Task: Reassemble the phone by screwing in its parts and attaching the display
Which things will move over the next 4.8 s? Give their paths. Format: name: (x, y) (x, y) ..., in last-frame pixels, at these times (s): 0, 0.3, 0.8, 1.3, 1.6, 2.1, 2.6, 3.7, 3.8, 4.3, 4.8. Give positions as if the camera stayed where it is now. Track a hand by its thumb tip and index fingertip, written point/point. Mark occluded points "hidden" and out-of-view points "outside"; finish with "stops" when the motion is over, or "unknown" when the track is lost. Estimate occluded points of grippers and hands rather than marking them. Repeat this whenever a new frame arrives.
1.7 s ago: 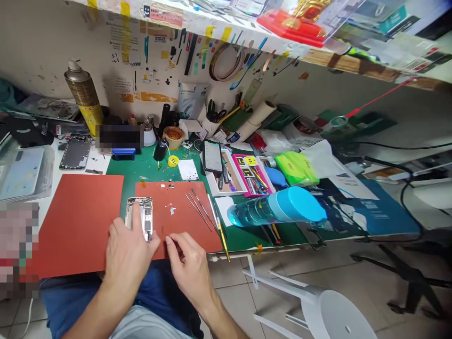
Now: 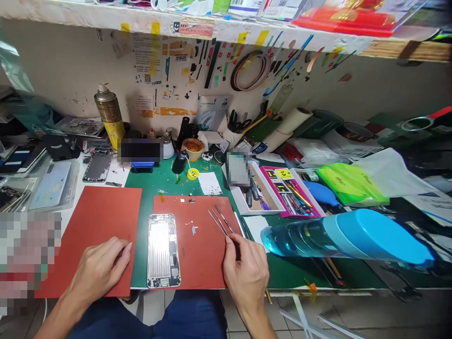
small black bottle: (179, 163) (179, 163) (179, 163) (179, 163) (179, 163) (174, 163) (169, 163) (185, 162) (187, 161) (185, 163) (189, 161)
thin pale swab stick: (189, 165) (189, 165) (189, 165) (189, 165) (190, 165) hidden hidden (178, 172) stops
left hand: (126, 245)/(128, 251) (127, 245)/(128, 248) (127, 246)/(129, 245) (127, 244)/(128, 242) (126, 246)/(128, 245) (125, 246)/(128, 247) stops
right hand: (229, 239)/(226, 237) (228, 239)/(227, 238) (228, 240)/(226, 239) (191, 183)/(187, 184) (182, 183)/(184, 178) (162, 181)/(166, 174) (166, 173)/(170, 166) unknown

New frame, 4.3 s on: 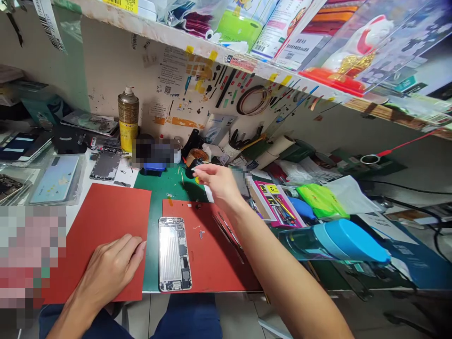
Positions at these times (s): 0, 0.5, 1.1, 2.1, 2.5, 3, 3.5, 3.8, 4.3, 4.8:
opened silver phone chassis: (174, 253) (174, 253) (174, 253) (174, 253) (174, 253) (178, 252) (183, 252) stops
left hand: (140, 244)/(141, 247) (140, 244)/(141, 249) (140, 243)/(142, 246) (140, 243)/(142, 247) (164, 283)/(160, 256) (172, 292)/(171, 272) (180, 293)/(175, 273) (172, 254)/(167, 229) (171, 244)/(174, 225) (174, 243)/(178, 225)
right hand: (191, 168)/(193, 167) (169, 175)/(172, 170) (167, 191)/(168, 184) (183, 188)/(183, 199) (217, 296)/(205, 288) (212, 283)/(202, 271) (221, 275)/(216, 272) (212, 268)/(209, 271) (205, 278)/(199, 275) (199, 292)/(201, 273)

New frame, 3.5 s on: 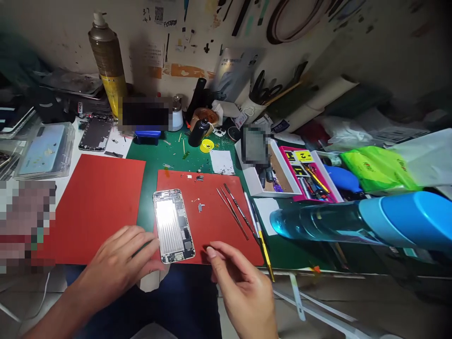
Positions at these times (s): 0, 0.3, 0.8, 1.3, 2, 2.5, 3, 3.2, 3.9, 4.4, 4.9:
opened silver phone chassis: (173, 225) (173, 226) (174, 227) (177, 226) (175, 228) (175, 232) stops
left hand: (163, 264)/(160, 245) (158, 227)/(155, 202) (160, 217)/(164, 198) (163, 216)/(168, 198) (161, 216)/(164, 195) (159, 220)/(165, 199) (159, 221)/(165, 200) (159, 221)/(165, 201) (159, 221)/(167, 201) (160, 220)/(168, 203) (160, 220)/(171, 203)
right hand: (209, 250)/(207, 246) (200, 243)/(197, 245) (195, 250)/(188, 248) (187, 262)/(190, 246) (212, 244)/(205, 242) (220, 187)/(214, 189) (197, 172)/(192, 178) (194, 171)/(188, 178) (183, 174)/(181, 180) (181, 192)/(175, 199) (180, 193)/(175, 199)

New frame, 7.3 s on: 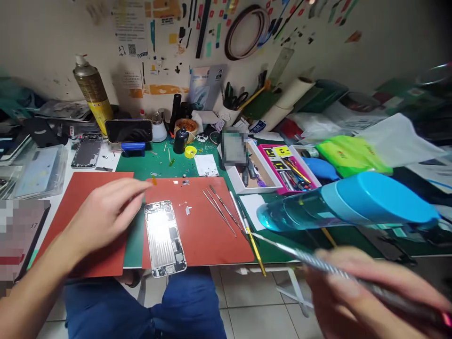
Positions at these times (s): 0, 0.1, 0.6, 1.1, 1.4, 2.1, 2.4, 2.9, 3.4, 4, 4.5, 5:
silver precision screwdriver with red cap: (346, 278) (281, 203) (189, 172) (189, 173) (190, 174) (203, 200) (197, 201) (196, 201) (193, 201) stops
left hand: (141, 197)/(153, 188) (150, 184)/(155, 181) (147, 181)/(151, 182) (152, 184)/(156, 183) (153, 184)/(157, 184) (161, 195)/(161, 196) (161, 197)/(163, 199) (158, 194)/(161, 200) (165, 203)/(164, 204) (164, 198)/(163, 204) stops
right hand: (305, 241)/(314, 242) (255, 197)/(263, 201) (186, 170)/(195, 162) (185, 170)/(195, 163) (185, 170)/(195, 163) (200, 193)/(214, 189) (195, 195)/(208, 192) (193, 196)/(207, 193) (190, 196)/(203, 193) (190, 196)/(204, 193) (188, 197)/(201, 194) (186, 197)/(199, 194)

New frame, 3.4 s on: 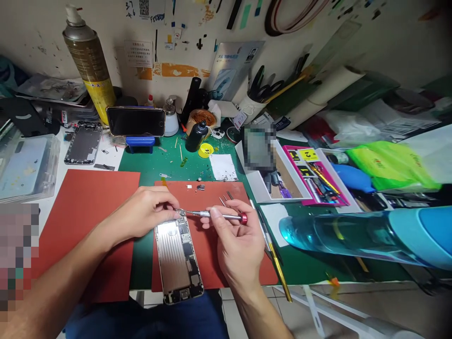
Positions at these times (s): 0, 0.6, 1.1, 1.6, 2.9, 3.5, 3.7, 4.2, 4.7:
silver precision screwdriver with red cap: (215, 216) (217, 215) (218, 217) (216, 218) (218, 216) (217, 217) (217, 217) (217, 217) (246, 275)
left hand: (178, 213)/(177, 214) (177, 208)/(176, 215) (177, 209)/(176, 216) (177, 209)/(175, 215) (176, 210)/(175, 213) (177, 209)/(175, 215) (177, 209)/(176, 215) (177, 209)/(176, 216) (155, 213)/(168, 208)
right hand: (214, 210)/(227, 205) (214, 210)/(229, 206) (212, 212)/(227, 208) (210, 212)/(225, 208) (213, 212)/(227, 207) (212, 213)/(227, 208) (212, 214)/(226, 208) (212, 214)/(226, 209) (253, 271)/(255, 259)

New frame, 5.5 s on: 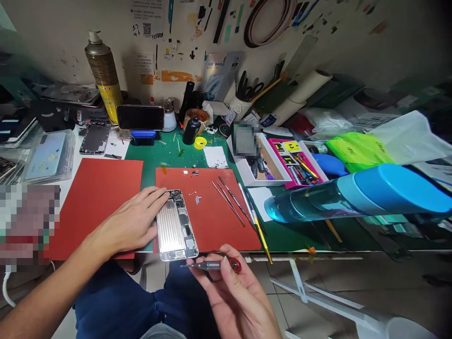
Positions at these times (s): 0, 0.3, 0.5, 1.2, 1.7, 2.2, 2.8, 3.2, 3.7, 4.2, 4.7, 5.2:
silver precision screwdriver with red cap: (212, 266) (232, 253) (235, 216) (188, 200) (185, 204) (184, 203) (187, 212) (180, 209) stops
left hand: (154, 218)/(170, 198) (157, 211)/(172, 196) (157, 212)/(175, 196) (161, 213)/(178, 198) (164, 212)/(179, 197) (165, 211)/(179, 196) (164, 213)/(176, 200) stops
right hand: (227, 257)/(219, 250) (243, 243)/(240, 237) (232, 216)/(247, 209) (194, 210)/(184, 208) (191, 217)/(180, 210) (192, 214)/(182, 212) (183, 221)/(185, 221) (180, 222)/(183, 221) (179, 224)/(185, 225) (181, 223)/(185, 223) (181, 223)/(188, 226) (179, 223)/(189, 225)

